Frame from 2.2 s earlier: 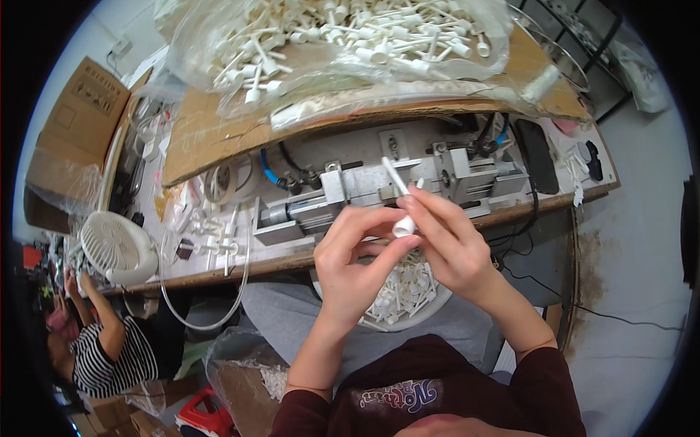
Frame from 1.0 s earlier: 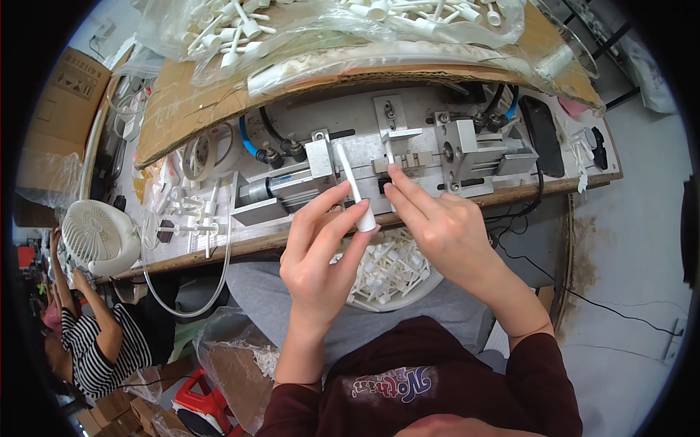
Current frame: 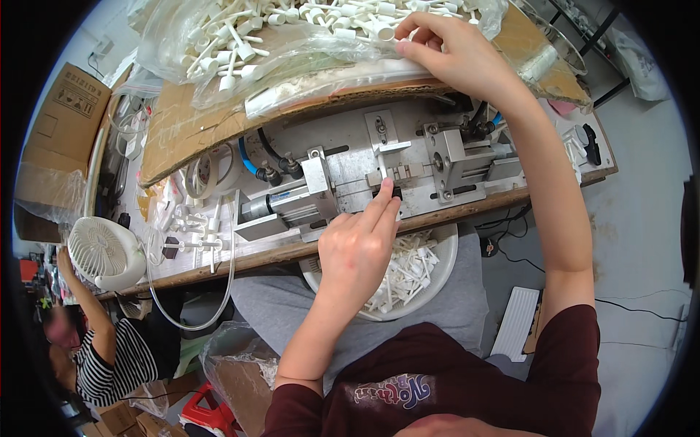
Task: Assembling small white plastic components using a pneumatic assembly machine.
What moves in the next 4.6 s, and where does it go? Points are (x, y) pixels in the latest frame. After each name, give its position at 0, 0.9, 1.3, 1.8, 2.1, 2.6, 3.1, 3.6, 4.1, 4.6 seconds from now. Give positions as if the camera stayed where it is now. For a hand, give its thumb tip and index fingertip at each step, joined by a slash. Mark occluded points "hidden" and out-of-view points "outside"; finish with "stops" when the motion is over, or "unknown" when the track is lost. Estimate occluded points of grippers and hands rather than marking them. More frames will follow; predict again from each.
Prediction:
white plastic stem cap: (392, 36) (384, 184) (383, 175) hidden hidden hidden hidden hidden hidden hidden
white plastic stem cap: hidden (381, 42) (393, 39) (346, 22) (322, 130) (387, 193) (383, 177) (384, 181) hidden hidden
white plastic stem cap: hidden hidden hidden hidden (380, 32) (403, 12) (439, 153) (419, 209) (383, 179) (386, 192)
white plastic stem cap: hidden hidden hidden hidden hidden (419, 25) (458, 183) (433, 239) (455, 215) (424, 223)
white plastic stem cap: hidden hidden hidden hidden hidden (443, 16) (476, 174) (450, 239) (468, 212) (438, 228)
left hand: (390, 222)/(390, 204) (368, 46)/(377, 27) (387, 41)/(392, 24) (349, 24)/(353, 0) (346, 174)/(333, 135) (395, 241)/(394, 221) (391, 223)/(391, 203) (411, 248)/(405, 212) (395, 226)/(395, 207) (422, 259)/(423, 224)
right hand: (399, 50)/(399, 41) (398, 229)/(395, 213) (395, 227)/(393, 207) (427, 34)/(427, 17) (406, 38)/(394, 18) (418, 18)/(411, 12) (439, 159)/(439, 138) (429, 228)/(417, 198) (438, 201)/(435, 173) (429, 219)/(416, 184)

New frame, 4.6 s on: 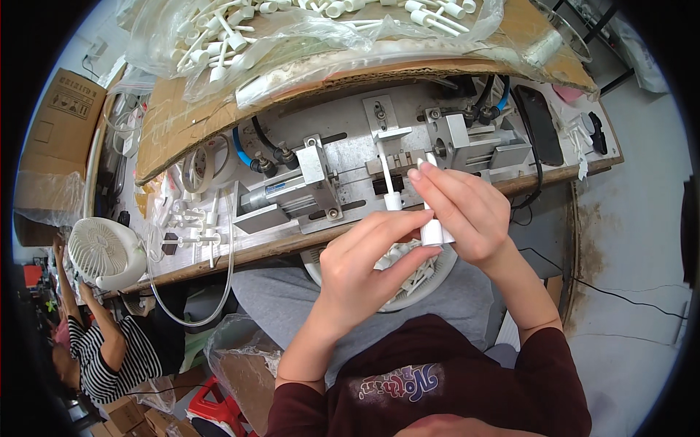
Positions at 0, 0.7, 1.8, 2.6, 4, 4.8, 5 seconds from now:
white plastic stem cap: (429, 213) (385, 162) hidden hidden hidden hidden hidden
white plastic stem cap: (444, 219) (459, 171) (386, 167) hidden hidden hidden hidden
white plastic stem cap: hidden hidden hidden (394, 147) (391, 179) hidden hidden
white plastic stem cap: hidden hidden (358, 25) (384, 177) (381, 188) (384, 160) hidden
white plastic stem cap: hidden hidden hidden hidden hidden (390, 0) (404, 108)
left hand: (427, 251)/(428, 215) (392, 215)/(395, 193) (361, 44)/(355, 17) (371, 183)/(385, 158) (384, 223)/(386, 196) (397, 212)/(397, 184) (413, 188)/(379, 129)
right hand: (434, 208)/(420, 172) (436, 213)/(451, 177) (403, 214)/(402, 200) (393, 231)/(394, 200) outside (404, 29)/(398, 1) (414, 154)/(399, 120)

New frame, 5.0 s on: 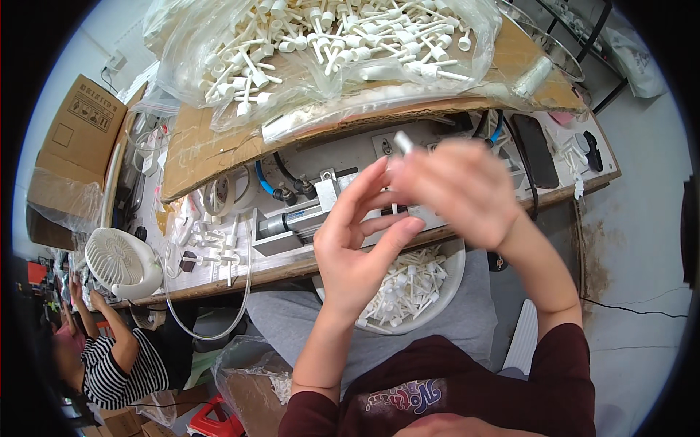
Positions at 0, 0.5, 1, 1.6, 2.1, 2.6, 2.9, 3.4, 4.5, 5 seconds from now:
white plastic stem cap: (406, 147) (390, 208) (392, 190) hidden hidden hidden hidden hidden hidden hidden
white plastic stem cap: hidden hidden hidden (418, 127) (392, 222) (392, 196) (393, 199) hidden hidden hidden
white plastic stem cap: hidden hidden hidden (457, 99) (447, 203) (449, 230) (450, 226) (394, 207) (394, 204) (394, 210)
white plastic stem cap: hidden hidden hidden (495, 136) (490, 207) (492, 219) (492, 217) (483, 205) (438, 221) (429, 218)
left hand: (415, 215)/(386, 164) (394, 242)/(394, 218) (402, 239)/(402, 219) (414, 221)/(392, 180) (411, 250)/(401, 225) (404, 239)/(401, 216) (411, 243)/(407, 214) (402, 245)/(400, 224) (394, 235)/(395, 209) (384, 245)/(396, 216)
right hand: (415, 185)/(401, 158) (422, 53)/(405, 35) (408, 57)/(404, 52) (446, 106)/(442, 98) (453, 197)/(444, 183) (439, 221)/(451, 217) (438, 215)/(455, 214) (519, 199)/(451, 180) (427, 259)/(439, 232) (419, 257)/(429, 228)

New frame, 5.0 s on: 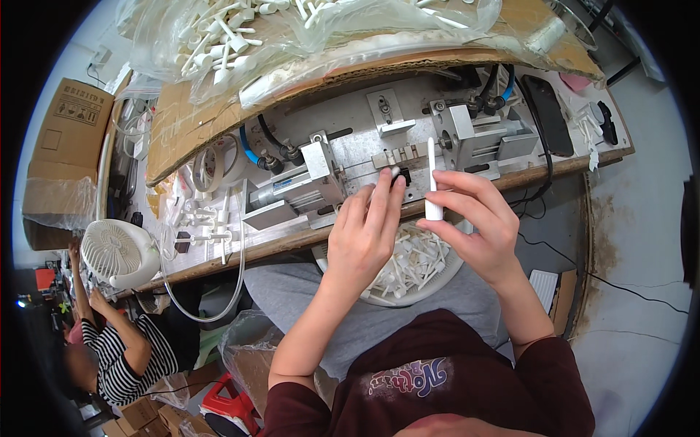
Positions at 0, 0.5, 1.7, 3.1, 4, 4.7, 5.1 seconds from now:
white plastic stem cap: (394, 175) (347, 229) (392, 163) hidden hidden hidden hidden
white plastic stem cap: (433, 184) (392, 164) hidden hidden hidden hidden hidden
white plastic stem cap: hidden hidden hidden (411, 170) (391, 163) hidden hidden
white plastic stem cap: hidden hidden hidden (356, 166) (371, 238) (407, 191) (392, 162)
white plastic stem cap: hidden hidden hidden (355, 192) (313, 189) (306, 187) (316, 197)
white plastic stem cap: hidden hidden hidden (391, 199) (363, 257) (338, 271) (312, 280)
left hand: (384, 214)/(397, 181) (373, 247)/(355, 197) (404, 209)/(401, 190) (370, 167)/(398, 169) (348, 215)/(351, 180) (339, 215)/(344, 184) (330, 227)/(330, 182)
right hand: (423, 228)/(433, 195) (404, 212)/(403, 192) (337, 24)/outside (415, 219)/(402, 201) (407, 214)/(398, 191) (413, 231)/(411, 202) (407, 210)/(397, 187)

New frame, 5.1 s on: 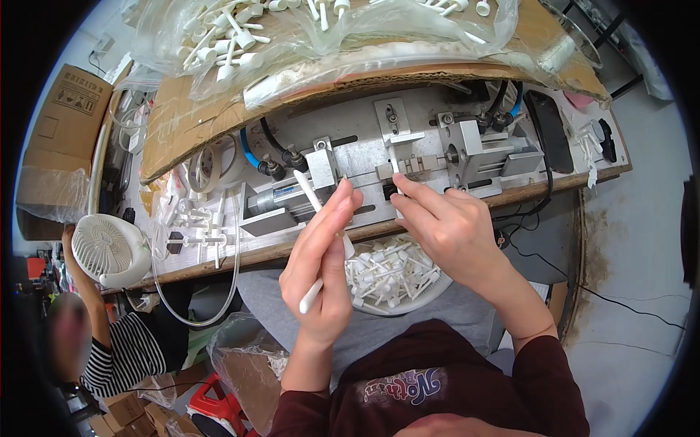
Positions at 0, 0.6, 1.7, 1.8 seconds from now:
white plastic stem cap: (319, 208) (386, 224) hidden hidden
white plastic stem cap: (313, 293) (357, 288) (388, 208) (391, 203)
left hand: (333, 239)/(335, 193) (381, 243)/(355, 182) (391, 242)/(386, 215) (395, 236)/(390, 212)
right hand: (408, 222)/(400, 199) (405, 261)/(402, 240) outside outside

